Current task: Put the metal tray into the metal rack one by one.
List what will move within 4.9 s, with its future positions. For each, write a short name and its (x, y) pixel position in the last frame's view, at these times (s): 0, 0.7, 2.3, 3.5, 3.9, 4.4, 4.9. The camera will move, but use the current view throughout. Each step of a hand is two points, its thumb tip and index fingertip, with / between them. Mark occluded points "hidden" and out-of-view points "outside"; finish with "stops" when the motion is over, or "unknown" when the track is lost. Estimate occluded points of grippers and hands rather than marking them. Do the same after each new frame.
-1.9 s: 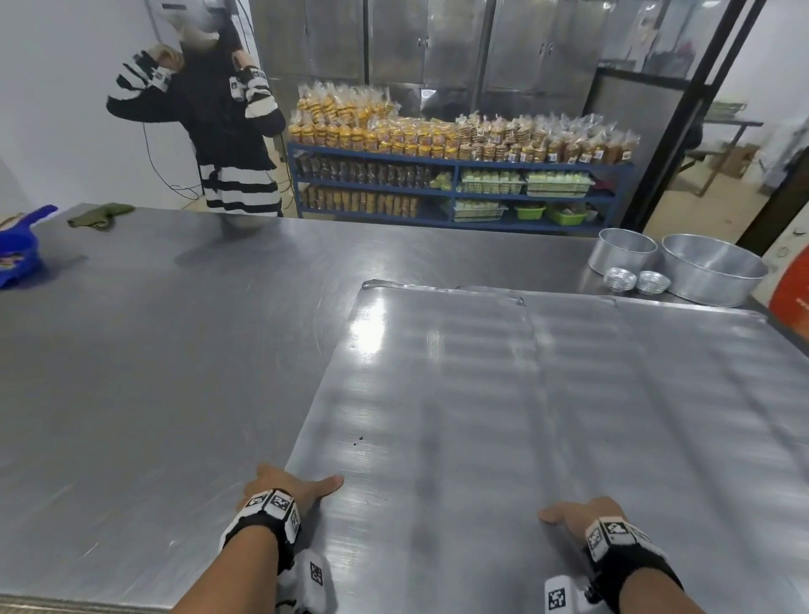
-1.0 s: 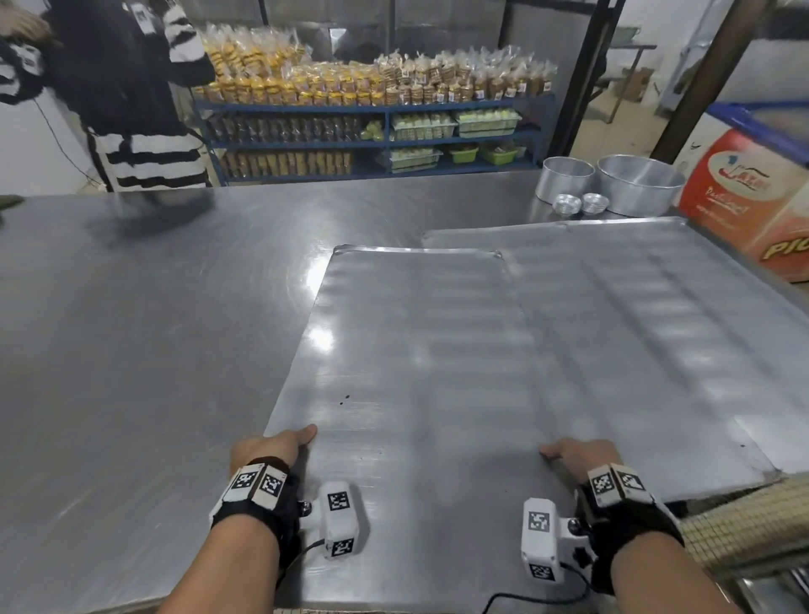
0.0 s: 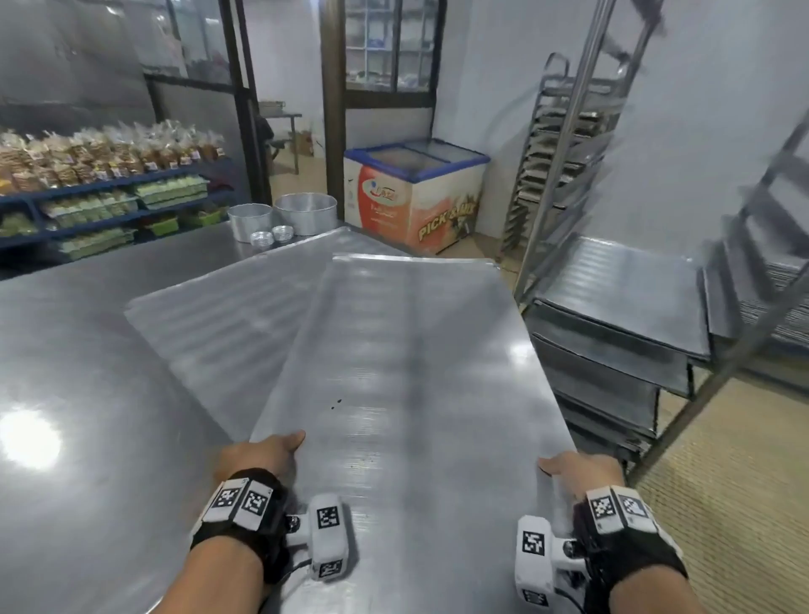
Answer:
flat metal baking tray: (415, 399) (556, 361) (663, 214) (681, 197) (684, 185) (691, 183) (707, 174)
left hand: (313, 427)/(277, 462) (448, 404)/(411, 411) (537, 304)/(521, 309) (582, 286)/(556, 277) (595, 318)/(590, 306) (594, 309)/(597, 299) (598, 298)/(604, 283)
right hand: (547, 468)/(561, 476) (681, 576)/(717, 603) (709, 368)/(727, 387) (703, 319)/(732, 332) (654, 340)/(673, 334) (662, 357)/(675, 337) (667, 338)/(678, 317)

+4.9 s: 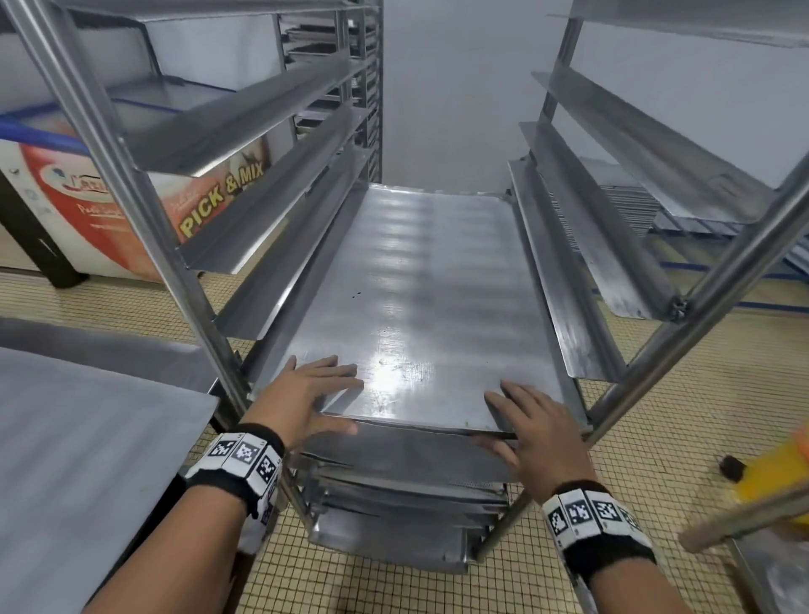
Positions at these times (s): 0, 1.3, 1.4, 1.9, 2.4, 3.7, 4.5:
flat metal baking tray: (430, 289) (177, 469) stops
left hand: (358, 429)/(366, 380) outside outside unknown
right hand: (484, 458)/(491, 406) (212, 513)/(248, 502) (96, 581)/(138, 564) outside outside (135, 446)/(152, 426) (124, 420)/(158, 389)

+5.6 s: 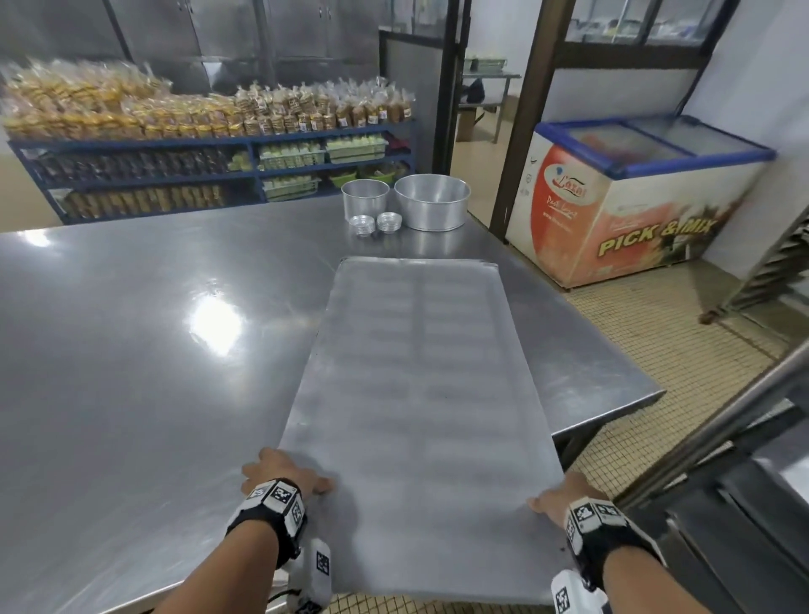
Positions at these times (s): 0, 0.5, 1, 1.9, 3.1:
flat metal baking tray: (421, 405) (396, 449) (400, 505) (276, 594) outside
left hand: (340, 482)/(275, 467) (303, 555)/(228, 533) (280, 595)/outside outside outside
right hand: (537, 489)/(570, 480) (495, 555)/(541, 545) outside outside unknown

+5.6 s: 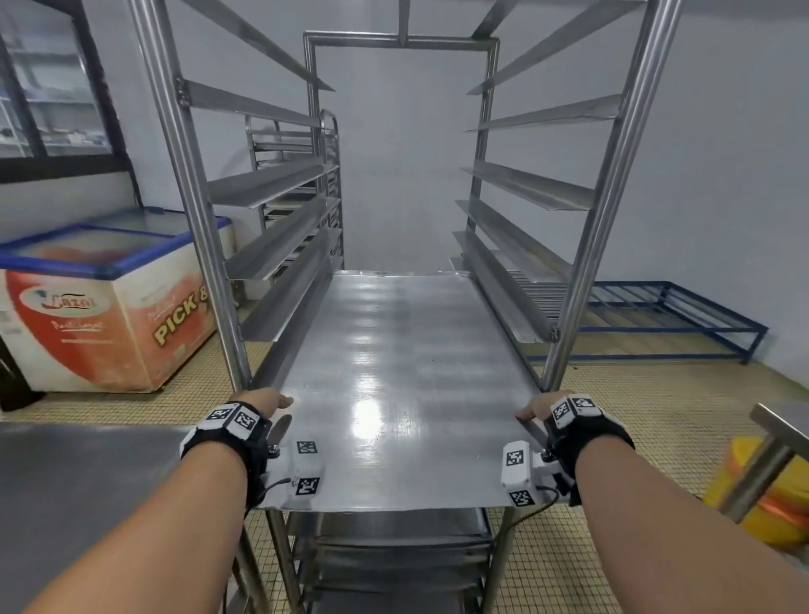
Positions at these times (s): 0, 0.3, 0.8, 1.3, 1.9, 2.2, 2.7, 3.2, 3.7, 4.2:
flat metal baking tray: (402, 367) (403, 366) (406, 369) (400, 335) (395, 313) (394, 310) stops
tall metal tray rack: (402, 291) (402, 291) (402, 291) (402, 291) (402, 291) (402, 291) (402, 291) (393, 245) (401, 233) (407, 225)
left hand: (303, 409)/(257, 409) (326, 390)/(308, 383) (363, 523)/(366, 470) (359, 441)/(365, 407) (366, 386)/(368, 364) (369, 387)/(364, 368) (267, 261)/(226, 244) (226, 240)/(207, 250) (259, 220)/(246, 230) (291, 207)/(283, 213)
right hand: (523, 417)/(534, 407) (514, 402)/(548, 396) (486, 533)/(489, 479) (467, 454)/(470, 417) (445, 381)/(457, 368) (440, 383)/(453, 365) (534, 269)/(561, 271) (578, 239)/(594, 249) (561, 227)/(572, 236) (542, 215)/(553, 221)

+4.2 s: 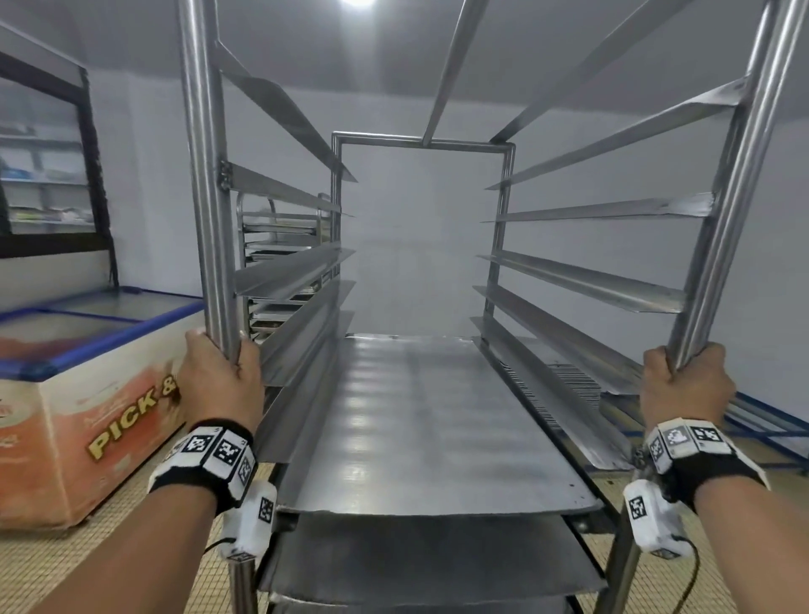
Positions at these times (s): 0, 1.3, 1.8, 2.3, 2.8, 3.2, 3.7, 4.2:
tall metal tray rack: (430, 348) (408, 290) (397, 280) (402, 276) (403, 266) (403, 262) (402, 259) (400, 256)
left hand: (241, 334)/(226, 345) (301, 280)/(292, 286) (306, 271)/(298, 275) (323, 266)/(316, 270) (334, 262)/(325, 263) (341, 259)/(335, 261) (346, 256)/(341, 258) (348, 253)/(343, 255)
right hand: (665, 349)/(683, 359) (524, 291)/(536, 297) (498, 282)/(507, 286) (490, 275)/(497, 278) (476, 268)/(482, 270) (470, 264)/(473, 267) (463, 261)/(467, 263) (455, 257)/(458, 260)

